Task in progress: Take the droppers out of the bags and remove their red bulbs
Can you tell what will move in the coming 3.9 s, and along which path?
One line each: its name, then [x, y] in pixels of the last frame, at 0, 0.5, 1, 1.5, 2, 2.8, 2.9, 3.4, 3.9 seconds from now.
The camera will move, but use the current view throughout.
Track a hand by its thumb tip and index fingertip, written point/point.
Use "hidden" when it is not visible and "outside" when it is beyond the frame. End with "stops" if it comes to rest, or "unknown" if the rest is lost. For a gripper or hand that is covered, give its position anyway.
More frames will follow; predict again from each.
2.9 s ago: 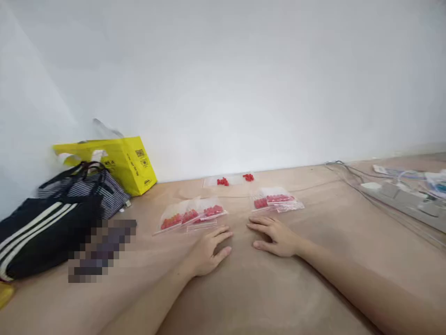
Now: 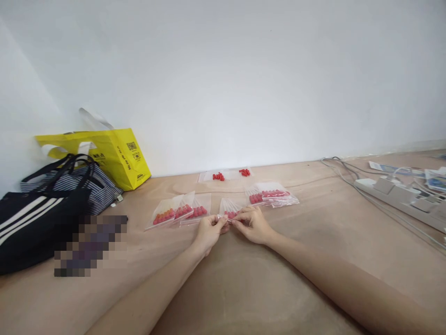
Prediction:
clear zip bag: [229, 210] [230, 210] [229, 209] [228, 211] [233, 221] [229, 225] [227, 225] [223, 227] [223, 228]
left hand: [230, 216]/[228, 222] [227, 223]/[222, 214] [227, 223]/[232, 226] [232, 226]/[235, 230] [234, 248]/[230, 212] [221, 237]/[224, 226] [220, 236]/[224, 221] [222, 235]/[227, 217] [222, 238]/[227, 218]
right hand: [232, 224]/[231, 226] [236, 217]/[239, 224] [233, 222]/[232, 226] [236, 220]/[238, 225] [247, 227]/[240, 232] [243, 224]/[232, 219] [239, 227]/[229, 218] [230, 235]/[229, 226] [231, 238]/[233, 230]

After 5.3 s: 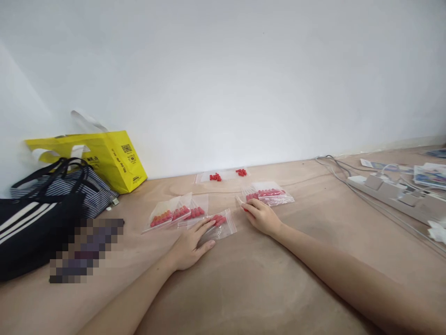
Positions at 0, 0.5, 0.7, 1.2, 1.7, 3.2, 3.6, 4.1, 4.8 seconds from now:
clear zip bag: [218, 226] [218, 225] [220, 226] [223, 228] [224, 230] [222, 228] [223, 227] [224, 231] [225, 235]
droppers with red bulbs: [241, 204] [243, 210] [232, 209] stops
droppers with red bulbs: hidden hidden hidden hidden hidden [255, 194] [243, 207] [239, 206] [239, 206]
right hand: [248, 210]/[240, 209] [245, 219]/[239, 208] [242, 221]/[238, 212] [233, 224]/[232, 220] [230, 234]/[230, 224] [259, 198]/[253, 194] [244, 211]/[241, 210] [238, 223]/[235, 220] [228, 226]/[228, 225]

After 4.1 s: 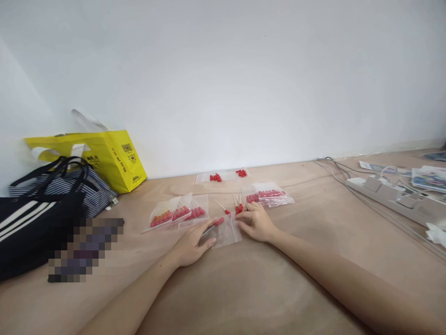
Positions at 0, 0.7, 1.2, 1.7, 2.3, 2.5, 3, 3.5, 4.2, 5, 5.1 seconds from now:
clear zip bag: [224, 231] [226, 235] [227, 237] [228, 234] [227, 236] [227, 236] [227, 239] [224, 248] [173, 212] [164, 216] [164, 216]
clear zip bag: [197, 211] [197, 211] [197, 211] [197, 211] [197, 211] [197, 211] [197, 211] [197, 211] [197, 211] [212, 229] [214, 239]
dropper with red bulb: hidden hidden [231, 225] [239, 220] [235, 204] [229, 208] stops
left hand: [214, 239]/[218, 220] [218, 246]/[224, 224] [218, 245]/[223, 224] [217, 245]/[220, 224] [214, 247]/[224, 230] [214, 247]/[225, 232] [216, 249]/[225, 232] [215, 233]/[213, 231] [180, 210]/[180, 203] [227, 229]/[226, 233] [231, 231]/[231, 236]
right hand: [238, 223]/[236, 220] [229, 227]/[228, 225] [235, 231]/[233, 228] [245, 221]/[246, 221] [233, 207]/[236, 208] [234, 206]/[238, 210] [234, 227]/[238, 221] [234, 231]/[238, 228] [246, 224]/[245, 223] [241, 232]/[241, 228] [240, 236]/[238, 230]

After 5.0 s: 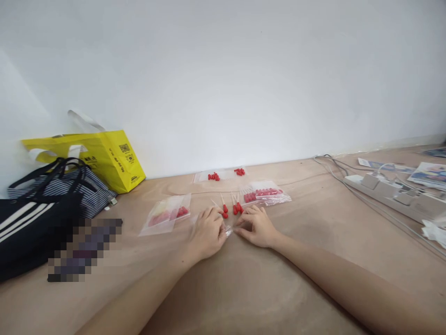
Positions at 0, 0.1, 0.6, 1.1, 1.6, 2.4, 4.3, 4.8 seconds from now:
clear zip bag: [208, 229] [210, 239] [216, 236] [218, 232] [220, 234] [221, 239] [219, 243] [218, 242]
left hand: [224, 228]/[223, 232] [228, 231]/[227, 235] [230, 242]/[228, 222] [231, 238]/[228, 218] [225, 228]/[229, 217] [231, 227]/[232, 232] [228, 227]/[225, 232] [226, 227]/[225, 232]

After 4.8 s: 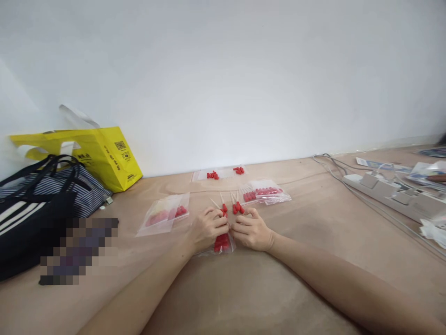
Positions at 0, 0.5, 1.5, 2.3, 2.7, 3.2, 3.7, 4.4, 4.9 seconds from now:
droppers with red bulbs: hidden hidden hidden hidden [230, 236] [232, 236] [242, 233] [238, 197] [226, 205]
left hand: [226, 226]/[225, 232] [222, 223]/[223, 228] [218, 248]/[221, 220] unknown

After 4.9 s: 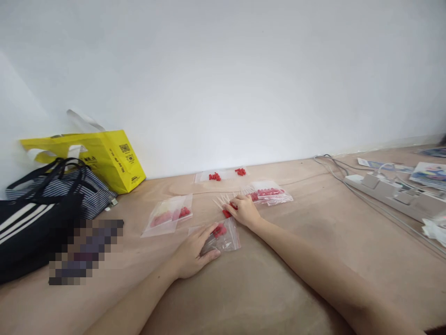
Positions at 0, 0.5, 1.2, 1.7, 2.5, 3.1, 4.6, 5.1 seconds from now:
clear zip bag: [161, 218] [161, 218] [161, 218] [161, 218] [161, 218] [161, 218] [143, 219] hidden
clear zip bag: [220, 236] [219, 238] [224, 243] [224, 245] [222, 241] [219, 239] [135, 223] [121, 244]
droppers with red bulbs: [219, 231] [219, 231] [228, 243] [232, 247] [265, 193] [234, 205] stops
left hand: [218, 251]/[219, 225] [217, 252]/[219, 225] [224, 256]/[225, 224] [224, 257]/[225, 225] [218, 254]/[221, 227] [208, 236]/[207, 224] [139, 220]/[130, 216] [176, 218]/[173, 221]
right hand: [225, 206]/[231, 210] [243, 228]/[242, 231] [233, 252]/[233, 235] [237, 257]/[236, 244] [267, 195]/[264, 190] [235, 202]/[229, 200] [247, 222]/[242, 220] [246, 223]/[242, 222]

